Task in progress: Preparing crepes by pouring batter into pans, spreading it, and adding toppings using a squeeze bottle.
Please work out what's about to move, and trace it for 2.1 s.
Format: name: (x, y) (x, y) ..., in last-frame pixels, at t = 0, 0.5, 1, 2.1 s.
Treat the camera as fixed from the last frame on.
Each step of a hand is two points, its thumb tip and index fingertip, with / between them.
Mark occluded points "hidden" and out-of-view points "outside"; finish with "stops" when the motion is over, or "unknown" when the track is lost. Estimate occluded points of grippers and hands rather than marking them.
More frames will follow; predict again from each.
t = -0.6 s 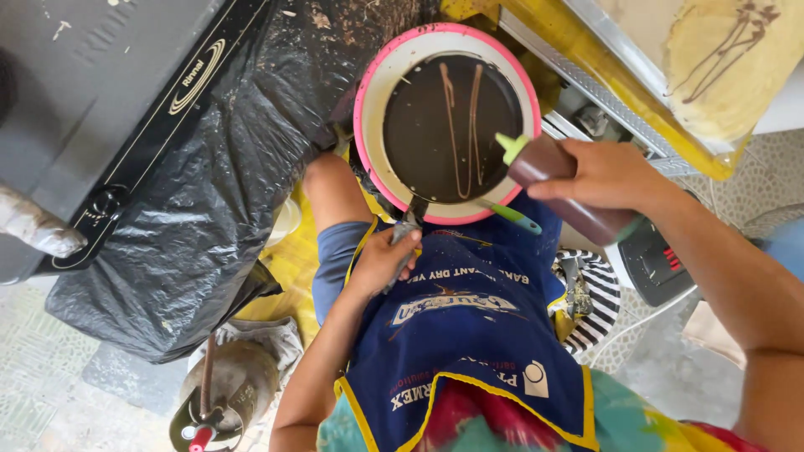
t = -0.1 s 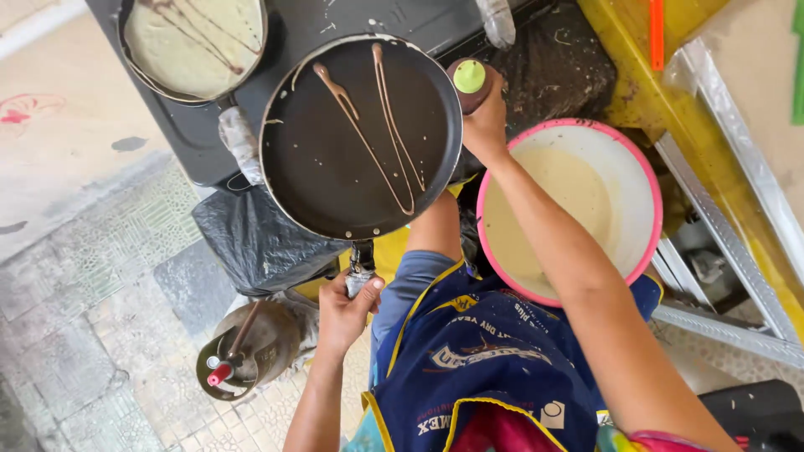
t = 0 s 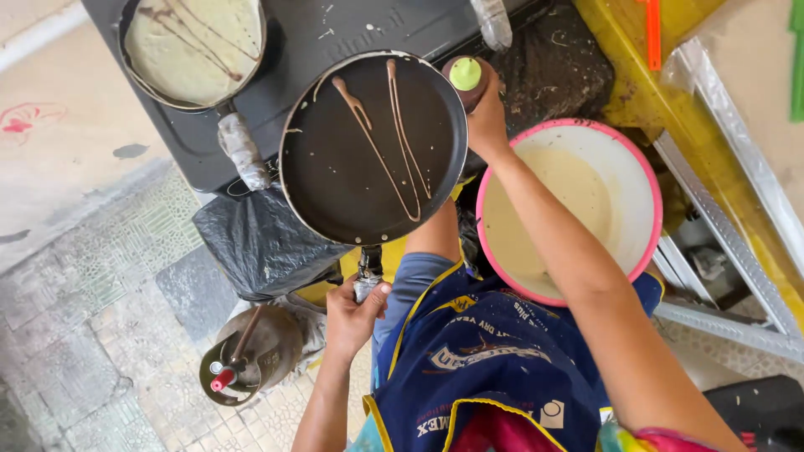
black frying pan with chocolate drizzle: (373, 148) (583, 212) (670, 291) (565, 177)
green-handled ladle: (593, 307) (593, 307) hidden (583, 291)
left hand: (388, 283)/(379, 302) (495, 311)/(473, 318) (552, 346)/(530, 339) (495, 261)/(476, 272)
right hand: (443, 98)/(474, 59) (782, 144)/(784, 150) outside (595, 310)/(593, 311)

